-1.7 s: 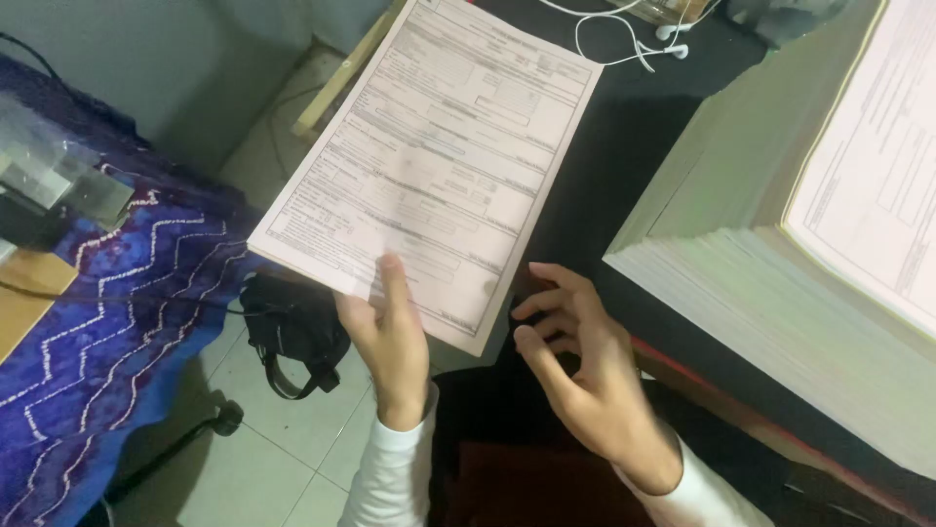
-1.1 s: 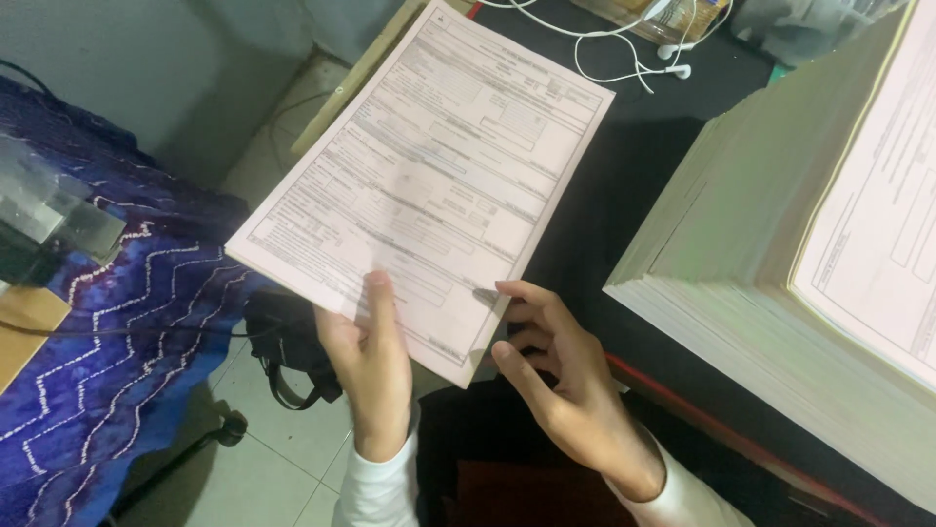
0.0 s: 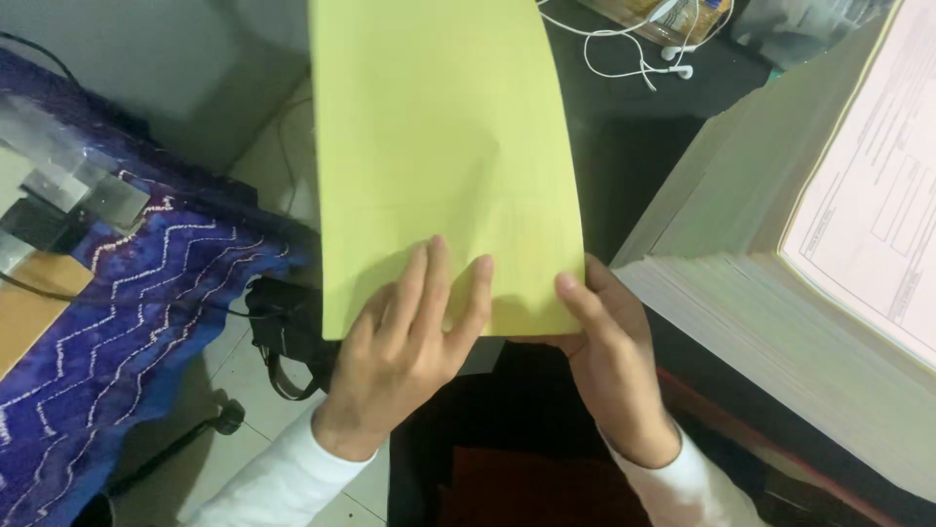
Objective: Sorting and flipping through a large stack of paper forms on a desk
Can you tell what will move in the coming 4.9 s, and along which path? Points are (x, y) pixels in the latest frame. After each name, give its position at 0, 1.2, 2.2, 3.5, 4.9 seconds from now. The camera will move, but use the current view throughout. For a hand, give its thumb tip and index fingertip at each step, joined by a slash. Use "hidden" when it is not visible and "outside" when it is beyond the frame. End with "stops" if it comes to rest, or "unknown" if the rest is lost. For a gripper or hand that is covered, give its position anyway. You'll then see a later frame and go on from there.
sheaf of forms with pink front and yellow back: (446, 164) (464, 224) outside hidden (435, 137)
left hand: (448, 280)/(486, 257) (378, 333)/(356, 362) outside/(766, 441) unknown
right hand: (561, 278)/(539, 256) (532, 238)/(544, 219) outside unknown

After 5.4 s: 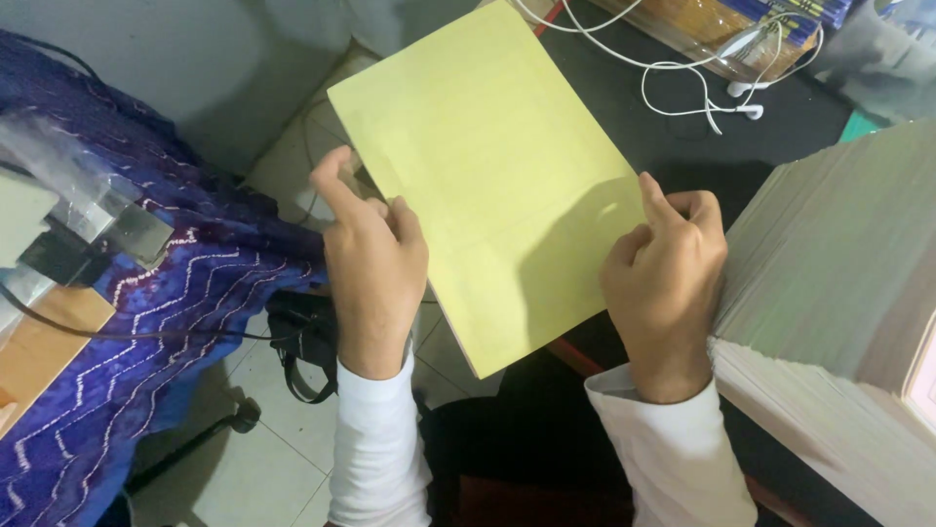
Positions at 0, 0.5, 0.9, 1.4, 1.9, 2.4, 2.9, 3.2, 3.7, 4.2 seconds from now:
sheaf of forms with pink front and yellow back: (490, 183) (489, 177) (502, 210) stops
sheaf of pink and yellow forms: (926, 373) (926, 373) (926, 373) (926, 373) outside outside outside outside outside outside
left hand: (399, 209)/(350, 155) (447, 291)/(405, 250) (498, 332)/(425, 278) outside outside outside outside outside outside outside
right hand: (652, 234)/(653, 183) (632, 232)/(651, 179) (603, 450)/(633, 349) outside outside outside outside outside outside outside

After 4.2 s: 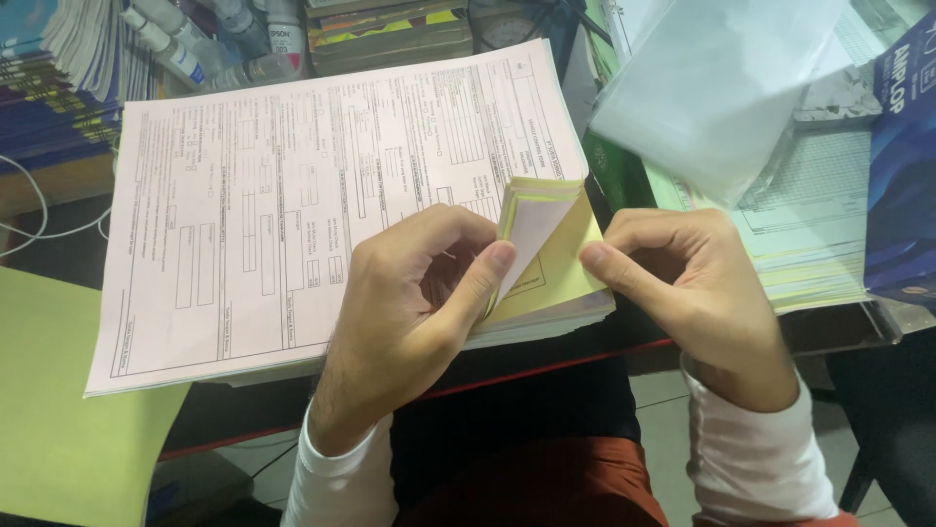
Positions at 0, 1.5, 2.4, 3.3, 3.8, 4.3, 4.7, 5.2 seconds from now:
left hand: (506, 250)/(509, 263) (561, 285)/(520, 182) (545, 288)/(532, 193) (513, 295)/(531, 187) (497, 268)/(511, 171) (508, 260)/(525, 183) (558, 281)/(517, 193) (498, 246)/(492, 181)
right hand: (582, 248)/(602, 294) (623, 250)/(576, 281) (627, 263)/(569, 241) (627, 266)/(571, 250) (633, 269)/(575, 285) (627, 265)/(579, 292) (622, 263)/(579, 293) (616, 263)/(584, 300)

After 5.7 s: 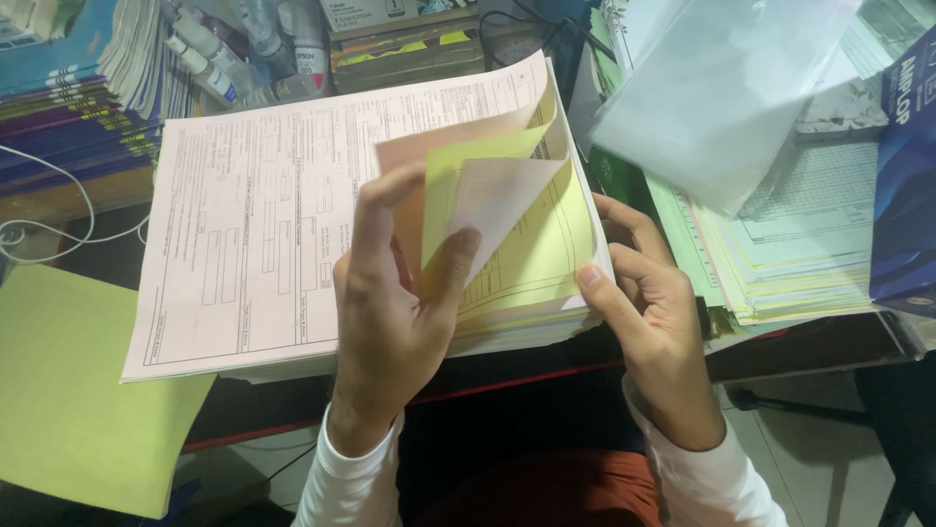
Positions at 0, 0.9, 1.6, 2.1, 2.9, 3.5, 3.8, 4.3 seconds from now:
left hand: (467, 233)/(426, 178) (548, 288)/(511, 203) (482, 238)/(468, 249) (469, 260)/(515, 240) (514, 253)/(501, 254) (521, 284)/(502, 225) (468, 256)/(484, 190) (531, 287)/(512, 199)
right hand: (587, 267)/(625, 319) (570, 265)/(618, 321) (584, 279)/(597, 326) (574, 265)/(585, 306) (614, 256)/(573, 250) (555, 260)/(594, 306) (572, 250)/(571, 291) (570, 245)/(560, 267)

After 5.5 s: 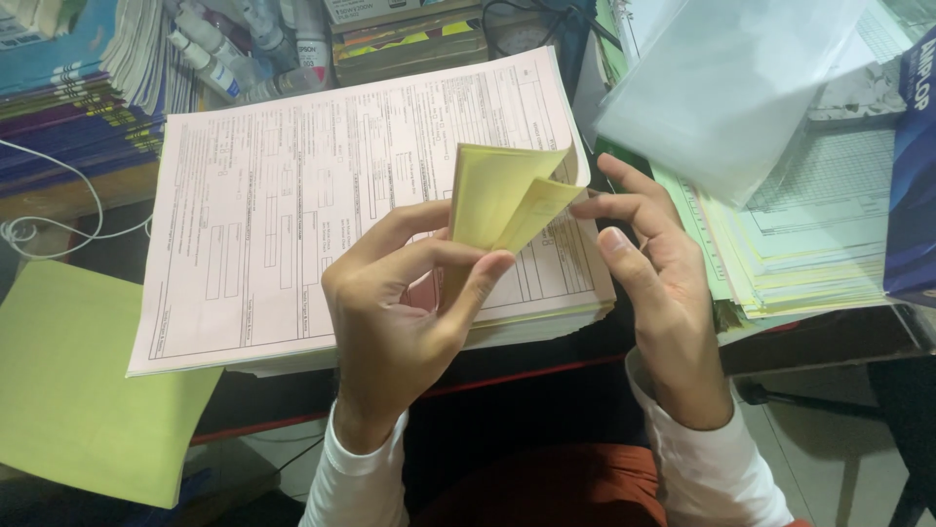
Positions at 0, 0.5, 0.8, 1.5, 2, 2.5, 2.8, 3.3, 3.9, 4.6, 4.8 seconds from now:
left hand: (508, 253)/(488, 262) (482, 237)/(523, 234) (538, 280)/(499, 204) (484, 243)/(464, 175) (566, 294)/(524, 212) (466, 295)/(464, 162) (453, 252)/(521, 222) (455, 288)/(485, 187) (540, 286)/(520, 208) (492, 262)/(500, 192) (459, 232)/(440, 158)
right hand: (610, 237)/(577, 210) (578, 263)/(581, 202) (561, 249)/(596, 173) (597, 239)/(566, 236) (557, 258)/(590, 179) (572, 262)/(586, 189) (556, 255)/(590, 168) (573, 248)/(587, 182) (569, 260)/(589, 174) (564, 259)/(578, 192) (562, 261)/(582, 183)

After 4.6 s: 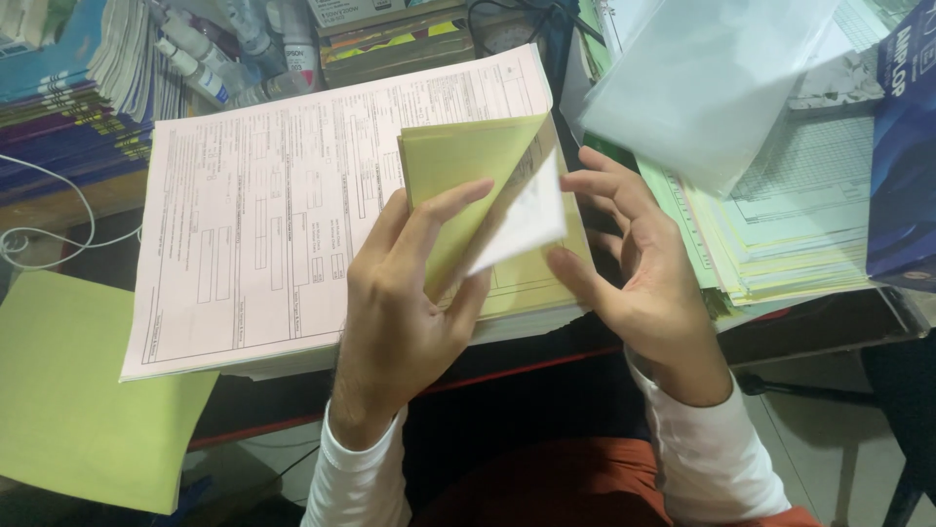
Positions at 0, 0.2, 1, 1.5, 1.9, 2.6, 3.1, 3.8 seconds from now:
sheaf of pink and yellow forms: (350, 209) (346, 210) (342, 213) (337, 232) (435, 354) (551, 338) (499, 411) (508, 419)
left hand: (478, 256)/(482, 185) (444, 226)/(420, 152) (449, 298)/(475, 174) (497, 239)/(484, 214) outside/(766, 488) (376, 450)/(303, 389) (290, 516)/(298, 479) outside
right hand: (549, 251)/(562, 185) (547, 253)/(564, 176) (557, 221)/(535, 215) (619, 264)/(572, 210) (621, 485)/(632, 435) (673, 342)/(694, 275) (630, 350)/(622, 321) (661, 432)/(689, 500)

